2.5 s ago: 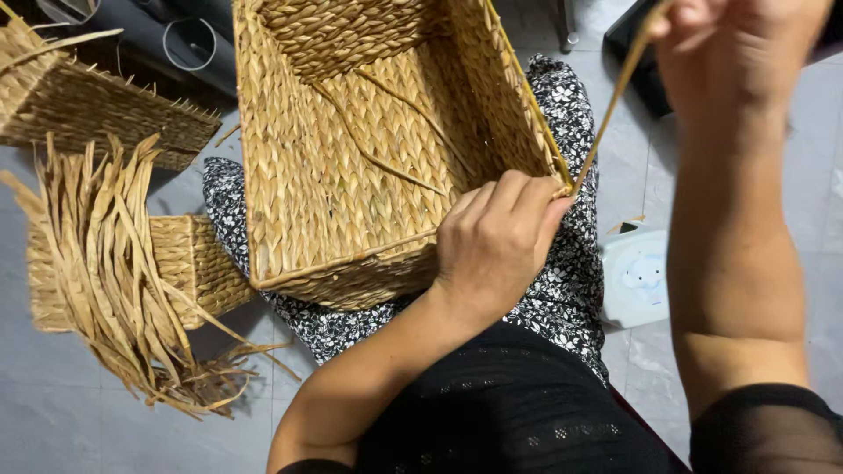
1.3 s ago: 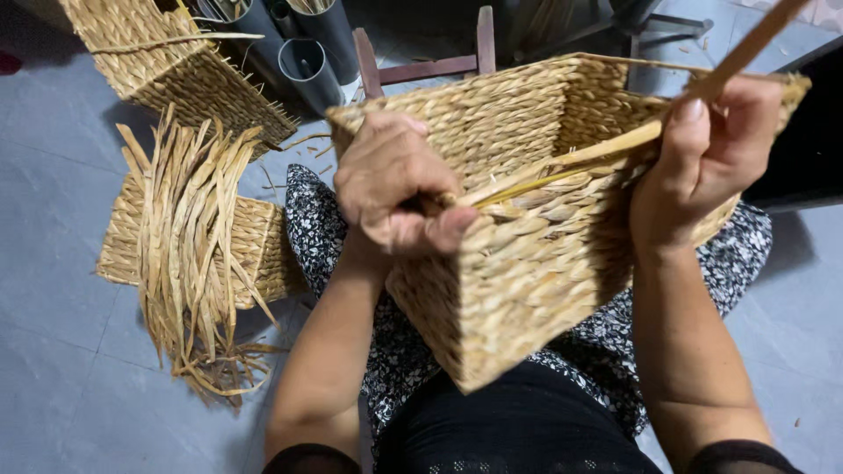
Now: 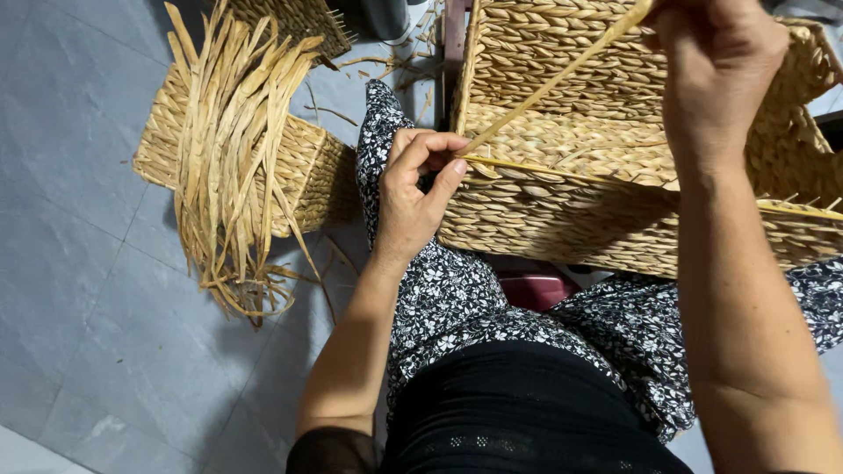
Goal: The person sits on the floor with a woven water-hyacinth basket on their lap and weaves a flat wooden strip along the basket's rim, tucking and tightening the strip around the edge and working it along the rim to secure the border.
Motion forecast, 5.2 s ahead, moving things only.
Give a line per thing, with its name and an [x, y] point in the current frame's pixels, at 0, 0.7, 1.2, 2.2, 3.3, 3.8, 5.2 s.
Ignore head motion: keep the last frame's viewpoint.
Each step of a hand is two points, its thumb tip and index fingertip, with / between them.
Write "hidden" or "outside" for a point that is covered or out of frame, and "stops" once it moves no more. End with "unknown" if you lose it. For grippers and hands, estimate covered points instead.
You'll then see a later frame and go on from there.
large woven rectangular basket: [632, 145] [743, 159] [752, 219] [666, 183] [693, 218] [703, 223] [693, 227]
flat tan weaving strip: [560, 76] [652, 128] [682, 194] [581, 143] [590, 172] [569, 193] [564, 260]
left hand: [463, 162]/[461, 147] [620, 181]/[605, 172] [652, 252]/[640, 254] [538, 196]/[523, 173] [558, 229]/[551, 222] [573, 253]/[570, 247] [555, 228]/[554, 223]
right hand: [678, 16]/outside [715, 97]/[692, 102] [744, 178]/[715, 185] [599, 125]/[585, 130] [576, 188]/[566, 186] [580, 194]/[571, 193] [557, 311]/[558, 310]

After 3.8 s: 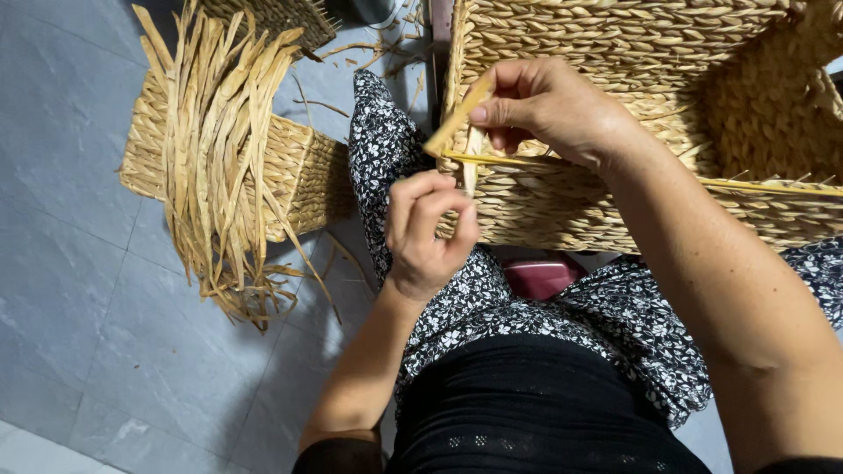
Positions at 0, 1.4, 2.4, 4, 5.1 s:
large woven rectangular basket: [639, 125] [631, 139] [638, 161] [638, 153] [656, 166]
flat tan weaving strip: [461, 113] [453, 208] [454, 256] [535, 97] [539, 112]
left hand: [464, 196]/[454, 187] [445, 166]/[444, 159] [452, 181]/[451, 174] [492, 174]/[487, 156] [506, 189]/[499, 162]
right hand: [474, 112]/[467, 114] [444, 282]/[439, 281] [466, 244]/[459, 232] [598, 30]/[578, 42] [528, 112]/[521, 116]

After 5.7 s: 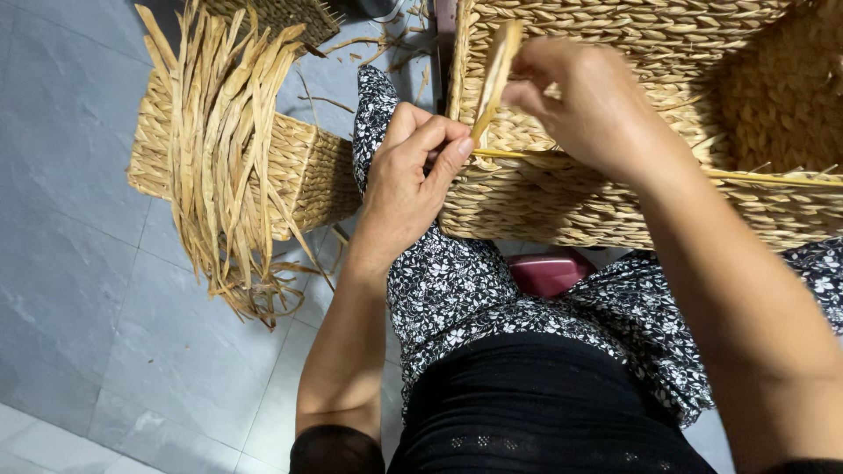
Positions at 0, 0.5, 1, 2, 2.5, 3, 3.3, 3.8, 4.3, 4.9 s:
large woven rectangular basket: [639, 125] [668, 137] [689, 150] [685, 156] [671, 154] [689, 158] [689, 163] [690, 152] [718, 174] [725, 190]
flat tan weaving strip: [497, 76] [500, 118] [493, 245] [492, 82] [545, 80] [560, 94] [547, 113] [526, 107] [546, 153] [520, 285]
left hand: [469, 142]/[467, 130] [482, 147]/[476, 142] [492, 157]/[484, 154] [493, 171]/[488, 163] [500, 169]/[493, 157] [522, 185]/[503, 166] [522, 192]/[506, 168] [509, 161]/[500, 158] [523, 175]/[511, 175] [525, 187]/[509, 186]
right hand: [513, 94]/[514, 76] [493, 211]/[502, 202] [511, 247]/[488, 224] [496, 72]/[509, 52] [567, 30]/[558, 43] [579, 38]/[557, 71] [552, 77]/[536, 100] [580, 152]/[583, 130] [561, 254]/[576, 253] [560, 261]/[556, 254]

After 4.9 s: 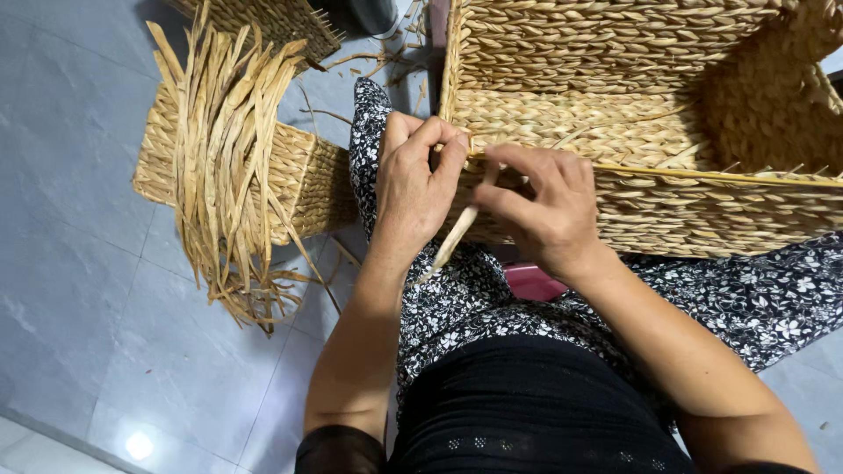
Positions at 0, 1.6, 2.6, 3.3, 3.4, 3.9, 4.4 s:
large woven rectangular basket: [632, 132] [609, 116] [644, 128] [660, 132] [664, 130] [661, 136] [670, 102]
flat tan weaving strip: [461, 226] [503, 55] [509, 114] [542, 234] [560, 239] [602, 93] [553, 44]
left hand: [464, 138]/[451, 139] [474, 129]/[464, 125] [492, 142]/[483, 140] [509, 143]/[496, 135] [509, 147]/[503, 138] [511, 169]/[504, 158] [520, 128]/[510, 125]
right hand: [494, 201]/[486, 190] outside/[529, 3] [541, 105]/[541, 83] [570, 319]/[579, 307] [611, 340]/[616, 327] [754, 31]/[737, 14] outside/[594, 4]

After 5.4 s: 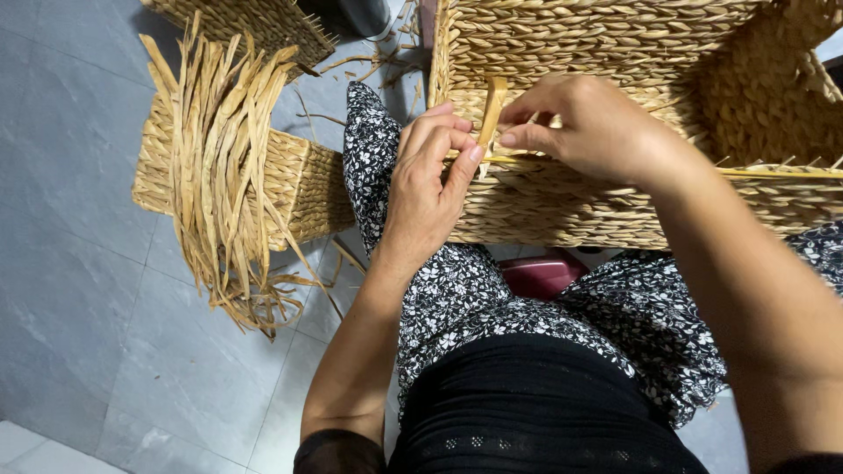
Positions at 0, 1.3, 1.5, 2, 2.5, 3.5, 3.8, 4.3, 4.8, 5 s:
large woven rectangular basket: [626, 132] [700, 143] [689, 142] [715, 139] [697, 157] [685, 155] [679, 152] [675, 147] [684, 156] [686, 155]
flat tan weaving strip: [493, 112] [571, 225] [607, 239] [544, 74] [566, 121] [558, 153] [555, 145] [554, 235] [608, 227] [573, 255]
left hand: [479, 148]/[470, 146] [525, 167]/[514, 161] [517, 176]/[528, 169] [527, 173]/[518, 172] [537, 179]/[532, 175] [535, 181]/[526, 176] [531, 168]/[524, 168] [539, 163]/[528, 162] [534, 185]/[539, 176] [530, 182]/[547, 181]
right hand: [512, 138]/[512, 120] [574, 254]/[567, 232] [600, 250]/[583, 236] [546, 97]/[546, 53] [587, 92]/[581, 88] [582, 148]/[587, 123] [555, 197]/[563, 184] [603, 232]/[583, 212] [598, 237]/[592, 226] [569, 272]/[564, 252]

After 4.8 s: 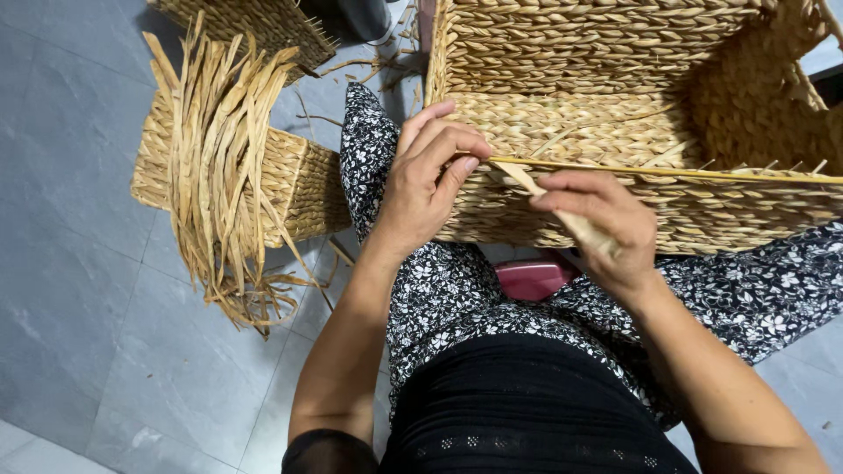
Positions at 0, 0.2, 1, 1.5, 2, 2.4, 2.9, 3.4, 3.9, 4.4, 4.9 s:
large woven rectangular basket: [626, 125] [629, 124] [626, 128] [637, 127] [638, 123] [641, 92] [623, 163] [636, 175] [691, 151] [682, 167] [677, 176]
flat tan weaving strip: [553, 204] [516, 233] [515, 113] [521, 118] [520, 119] [540, 96] [541, 144] [548, 150] [571, 159] [562, 174] [555, 186]
left hand: [477, 159]/[482, 149] [474, 156]/[490, 154] [501, 163]/[489, 148] [512, 165]/[497, 142] [506, 166]/[499, 137] [522, 124]/[510, 117] [540, 173]/[525, 159] [542, 175]/[528, 167] [555, 175]/[544, 176] [550, 185]/[537, 188] [547, 193]/[537, 193]
right hand: [543, 215]/[536, 202] [513, 251]/[506, 228] [548, 66]/[534, 49] [531, 87]/[521, 86] [524, 96]/[518, 94] [541, 81]/[531, 85] [529, 134]/[513, 127] [535, 150]/[524, 148] [580, 208]/[589, 195] [551, 207]/[561, 200] [560, 231]/[574, 231]

